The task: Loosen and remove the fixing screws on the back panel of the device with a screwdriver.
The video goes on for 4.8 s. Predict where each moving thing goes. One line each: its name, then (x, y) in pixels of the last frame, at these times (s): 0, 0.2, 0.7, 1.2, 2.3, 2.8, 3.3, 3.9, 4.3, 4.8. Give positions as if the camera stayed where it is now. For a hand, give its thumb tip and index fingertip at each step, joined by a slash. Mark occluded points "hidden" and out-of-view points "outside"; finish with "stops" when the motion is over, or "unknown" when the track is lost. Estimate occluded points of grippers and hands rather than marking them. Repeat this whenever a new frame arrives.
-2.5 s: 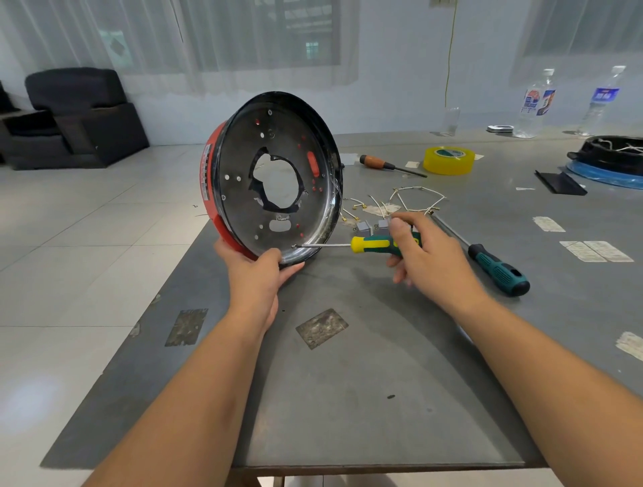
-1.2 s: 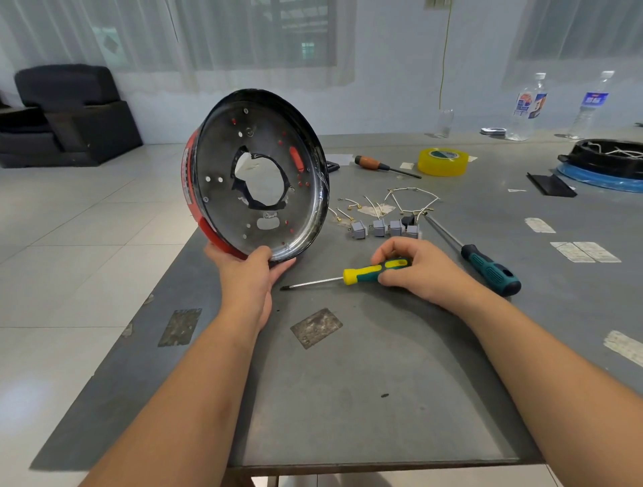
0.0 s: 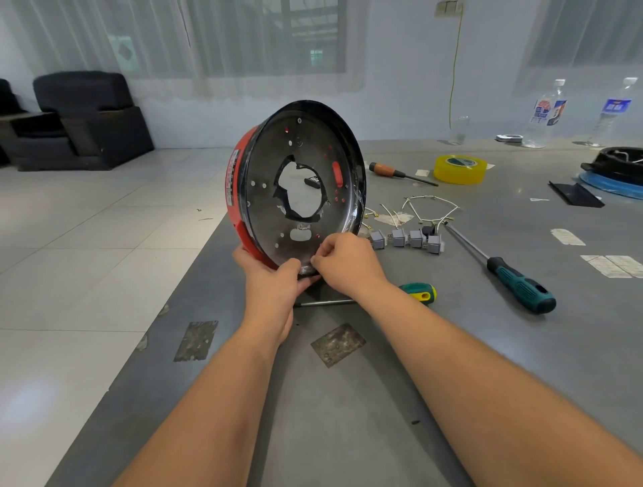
round red and black device housing: (297, 189) (287, 187) (269, 188) (270, 188) (304, 194) (301, 201) (270, 196) (271, 197) (268, 195) (276, 194)
yellow and green screwdriver: (412, 293) (412, 293) (412, 293) (412, 293) (412, 293) (412, 293) (369, 297) (375, 274) (362, 285) (361, 283)
small silver screw: (312, 260) (323, 250) hidden hidden hidden hidden hidden hidden hidden hidden
left hand: (296, 265)/(269, 242) (294, 262)/(263, 237) (284, 260)/(249, 238) (282, 258)/(248, 236) (263, 223)/(261, 224) (267, 243)/(262, 237) (264, 250)/(244, 245) (260, 251)/(237, 243) (260, 251)/(242, 241) (264, 250)/(244, 239)
right hand: (316, 257)/(316, 263) (327, 244)/(327, 252) (356, 222)/(352, 227) (350, 229)/(350, 233) (375, 225)/(370, 221) (379, 213)/(372, 213) (363, 307)/(363, 287) (371, 278)/(369, 266) (357, 289)/(355, 276) (355, 288)/(355, 272)

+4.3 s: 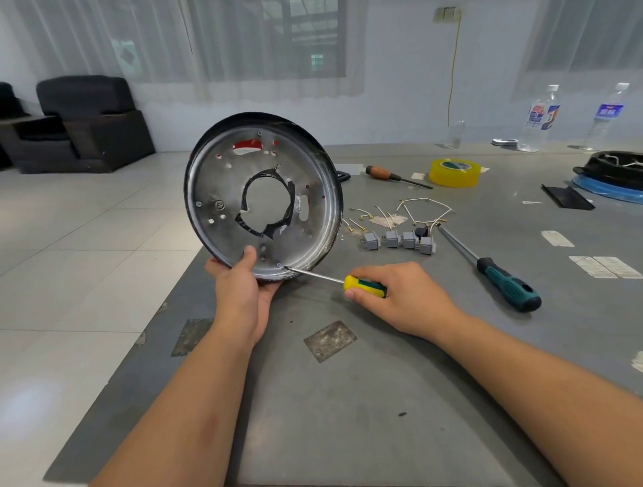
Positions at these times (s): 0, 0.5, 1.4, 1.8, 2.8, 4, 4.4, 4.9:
yellow and green screwdriver: (355, 284) (354, 282) (341, 285) (340, 280) (344, 260) stops
left hand: (256, 251)/(238, 241) (260, 250)/(241, 240) (271, 274)/(244, 241) (270, 274)/(242, 244) (261, 273)/(231, 248) (263, 275)/(237, 247) (263, 268)/(235, 249) (255, 248)/(233, 249)
right hand: (349, 288)/(348, 275) (347, 286)/(347, 272) (336, 280)/(365, 300) (352, 285)/(349, 271) (376, 248)/(364, 247) (381, 234)/(376, 245) (382, 237)/(371, 228) (377, 255)/(368, 230)

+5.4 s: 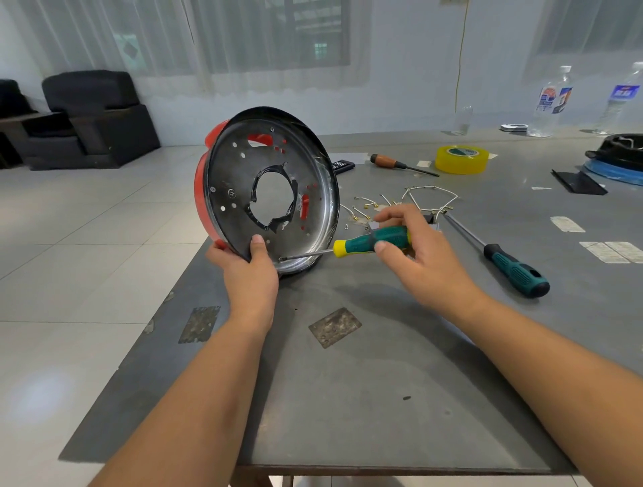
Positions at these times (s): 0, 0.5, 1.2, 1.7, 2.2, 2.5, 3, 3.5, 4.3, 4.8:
round red and black device housing: (268, 191) (268, 191) (266, 190) (267, 190) (270, 191) (268, 191) (265, 190) (280, 189) stops
yellow and green screwdriver: (350, 247) (351, 251) (351, 251) (352, 247) (355, 265) (364, 255) (361, 282) (357, 286) stops
right hand: (379, 237)/(375, 221) (386, 225)/(377, 211) (382, 234)/(374, 216) (376, 254)/(374, 227) (377, 280)/(365, 255) (383, 270)/(375, 247) (386, 288)/(371, 268) (360, 277)/(357, 267) (287, 251)/(294, 262) (294, 246)/(294, 249)

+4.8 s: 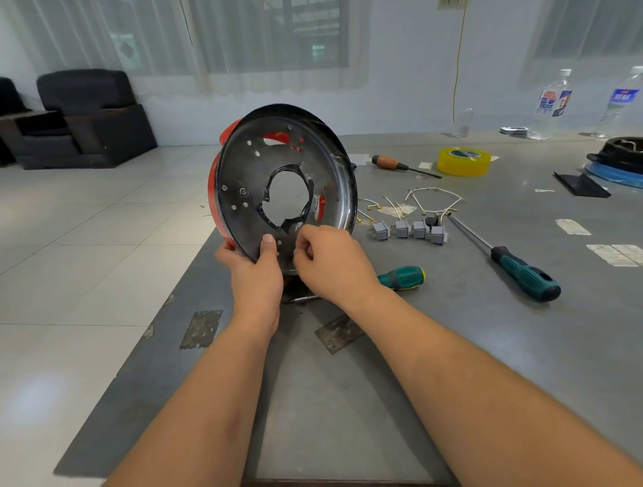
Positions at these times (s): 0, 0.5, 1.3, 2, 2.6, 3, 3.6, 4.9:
round red and black device housing: (284, 191) (269, 191) (266, 190) (267, 188) (301, 174) (317, 187) (309, 178) (278, 184)
yellow and green screwdriver: (390, 280) (390, 280) (390, 280) (390, 280) (390, 280) (390, 280) (390, 280) (366, 275)
left hand: (267, 236)/(246, 237) (258, 238)/(237, 238) (258, 234)/(236, 238) (259, 229)/(237, 235) (274, 216)/(282, 218) (254, 213)/(270, 217) (281, 224)/(289, 225) (265, 231)/(254, 228)
right hand: (299, 247)/(299, 251) (355, 232)/(344, 231) (354, 223)/(357, 222) (354, 210)/(355, 215) (351, 225)/(363, 211) (384, 204)/(383, 190) (357, 228)/(368, 209) (364, 281)/(363, 270)

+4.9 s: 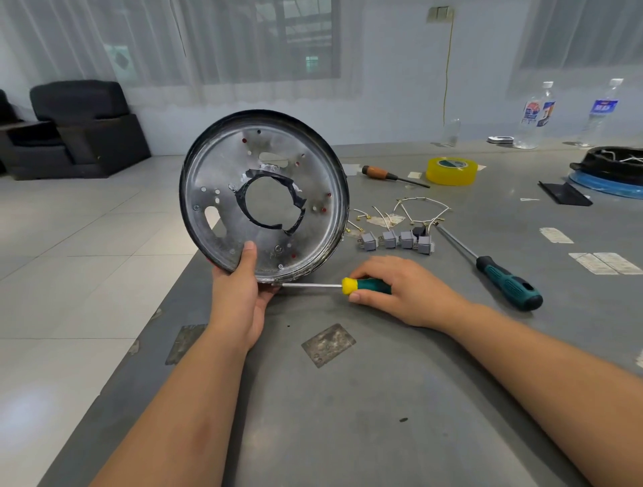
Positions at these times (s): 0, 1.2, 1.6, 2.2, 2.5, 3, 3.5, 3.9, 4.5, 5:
yellow and green screwdriver: (353, 286) (354, 280) (347, 284) (336, 284) (334, 275) (341, 267) (340, 265) (345, 263) (344, 257) (343, 258)
left hand: (253, 244)/(242, 240) (255, 244)/(238, 240) (259, 245)/(239, 234) (255, 250)/(236, 237) (257, 249)/(238, 240) (248, 249)/(229, 242) (245, 248)/(231, 247) (245, 249)/(228, 249) (252, 247)/(235, 248) (252, 246)/(236, 245)
right hand: (351, 293)/(350, 282) (348, 284)/(349, 269) (340, 283)/(349, 283) (342, 289)/(349, 282) (350, 277)/(346, 274) (352, 260)/(359, 252) (356, 272)/(360, 249) (365, 244)/(373, 245) (372, 244)/(373, 227) (380, 222)/(373, 225)

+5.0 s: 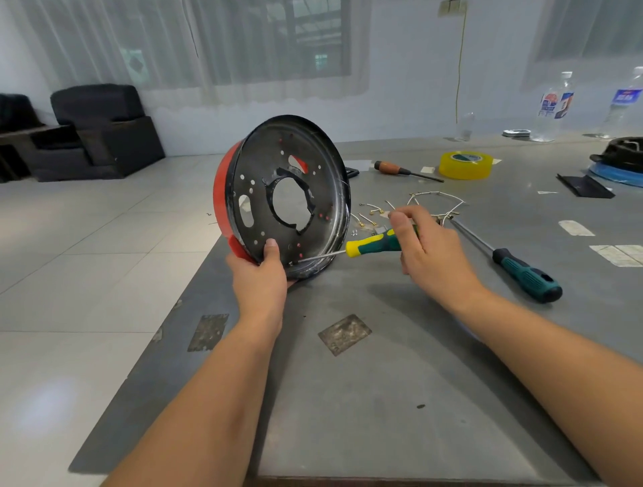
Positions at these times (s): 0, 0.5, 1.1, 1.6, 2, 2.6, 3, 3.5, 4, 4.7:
round red and black device housing: (284, 198) (272, 196) (270, 195) (270, 195) (271, 194) (270, 192) (280, 191) (286, 193) stops
yellow and green screwdriver: (362, 246) (358, 258) (360, 262) (365, 264) (370, 265) (381, 294) stops
right hand: (396, 214)/(389, 217) (378, 249)/(376, 217) (382, 234)/(377, 229) (377, 252)/(376, 241) (382, 267)/(375, 247) (392, 287)/(381, 272) (370, 271)/(367, 261) (287, 252)/(304, 262) (292, 254)/(297, 257) (294, 260)/(303, 259)

